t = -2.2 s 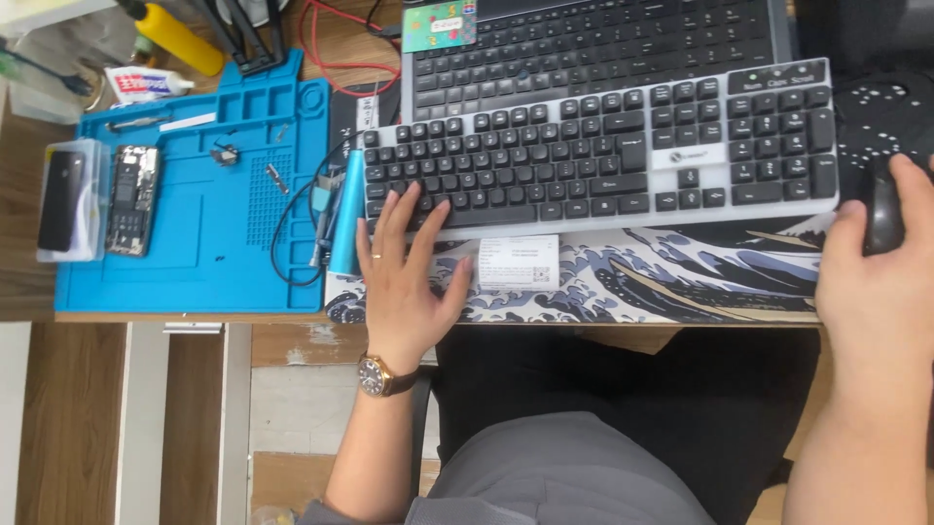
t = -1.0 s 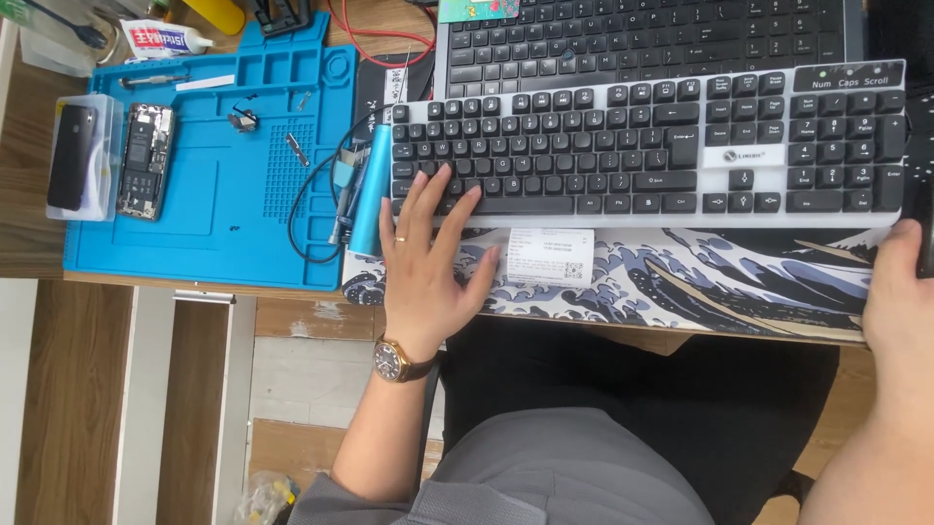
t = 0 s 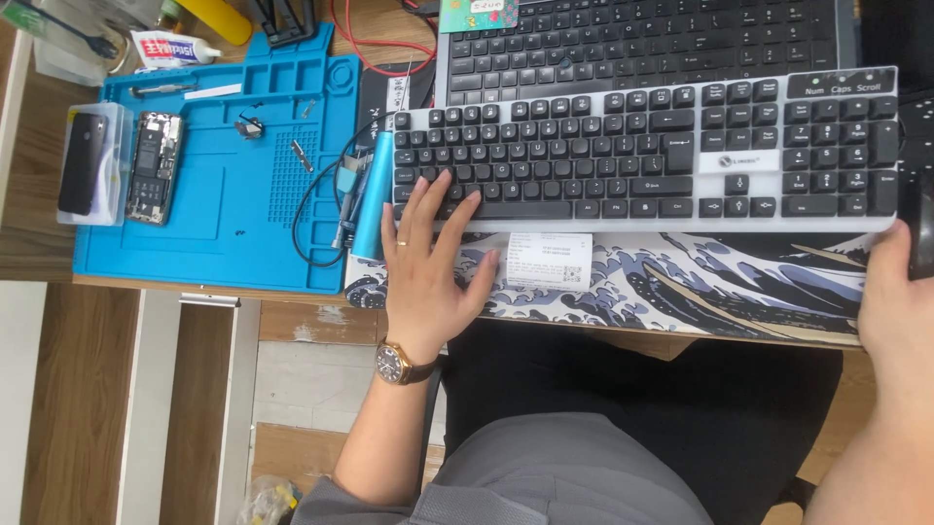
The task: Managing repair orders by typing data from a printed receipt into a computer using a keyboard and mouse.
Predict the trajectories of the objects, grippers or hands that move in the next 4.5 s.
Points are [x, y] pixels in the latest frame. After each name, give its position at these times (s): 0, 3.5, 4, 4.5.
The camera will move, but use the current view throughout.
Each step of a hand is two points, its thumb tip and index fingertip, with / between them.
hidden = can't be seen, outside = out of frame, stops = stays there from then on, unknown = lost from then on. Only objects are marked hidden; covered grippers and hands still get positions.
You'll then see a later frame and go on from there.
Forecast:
white printed receipt: [549, 260] [549, 258] [537, 278] [536, 283]
left hand: [493, 250]/[480, 200] [536, 299]/[544, 276] [530, 301]/[537, 280] [544, 305]/[554, 258]

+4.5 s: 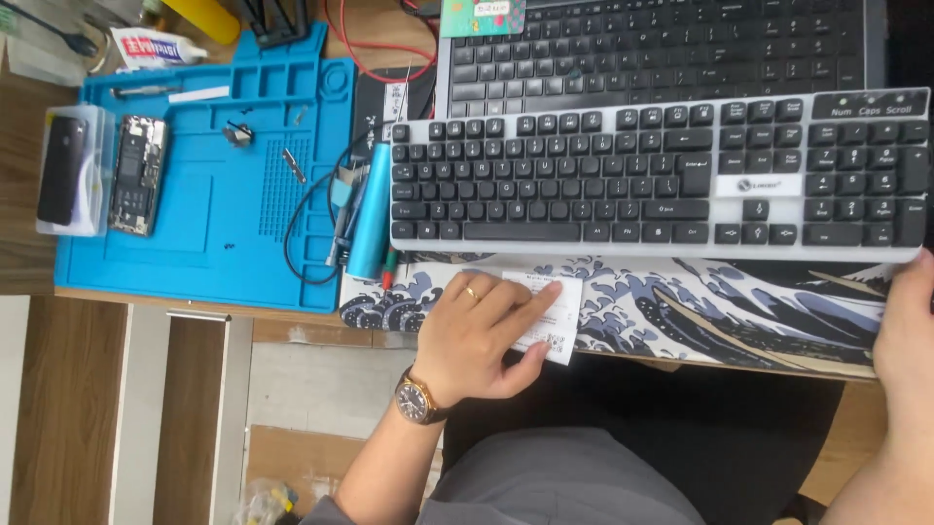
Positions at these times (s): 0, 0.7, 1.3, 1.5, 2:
white printed receipt: [537, 316] [554, 304] stops
left hand: [546, 342]/[557, 291] [559, 335]/[563, 281] [563, 331]/[564, 278] [565, 332]/[562, 275] [563, 333]/[557, 272]

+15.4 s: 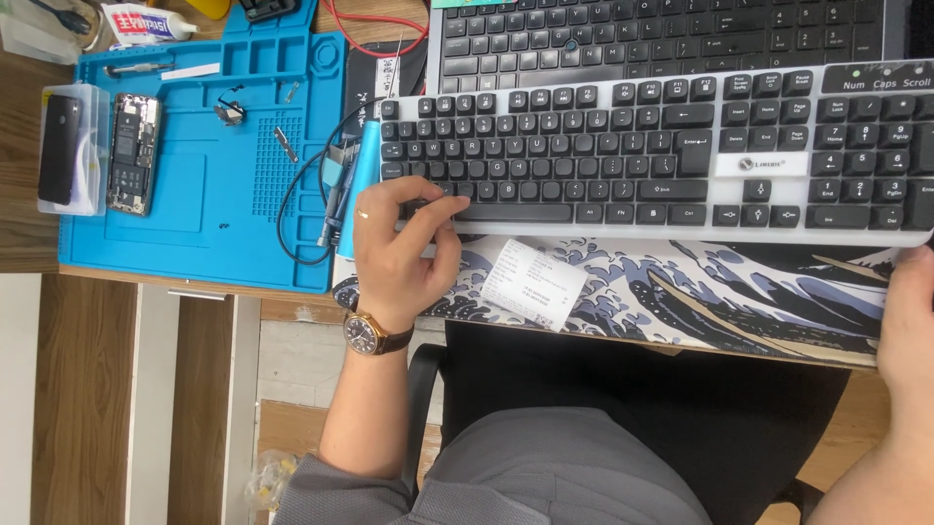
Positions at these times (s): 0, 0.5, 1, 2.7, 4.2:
left hand: [435, 214]/[463, 202] [467, 217]/[470, 192] [479, 205]/[474, 176] [491, 223]/[454, 174] [482, 179]/[457, 142]

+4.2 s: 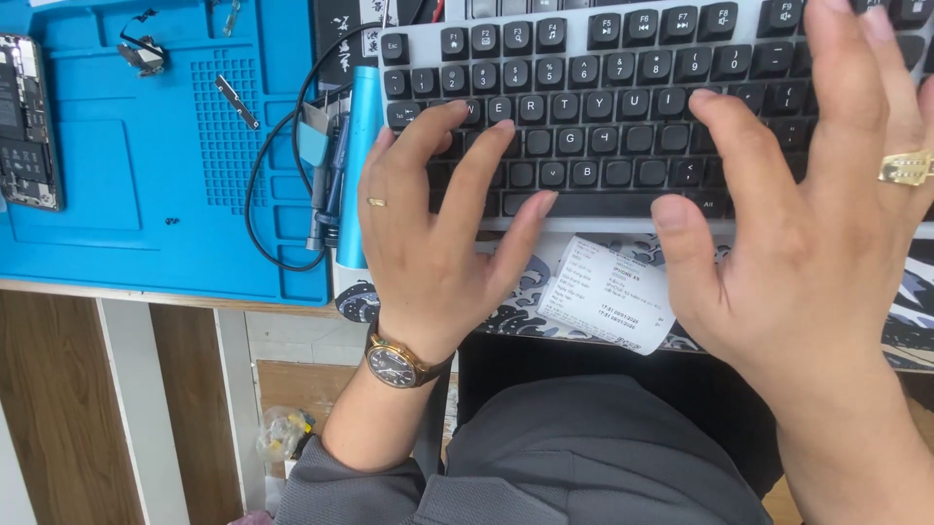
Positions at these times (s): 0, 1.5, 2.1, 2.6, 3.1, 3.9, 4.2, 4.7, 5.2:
left hand: [545, 185]/[507, 130] [515, 199]/[498, 167] [514, 196]/[506, 195] [513, 193]/[501, 177] [528, 188]/[504, 154] [513, 188]/[499, 162] [511, 185]/[497, 159] [536, 188]/[506, 141] [571, 211]/[503, 125]
right hand: [689, 190]/[714, 96] [626, 221]/[645, 130] [685, 178]/[712, 93] [632, 278]/[625, 207] [749, 194]/[767, 128] [694, 206]/[714, 109] [646, 245]/[660, 171] [616, 230]/[640, 125] [638, 255]/[651, 194]

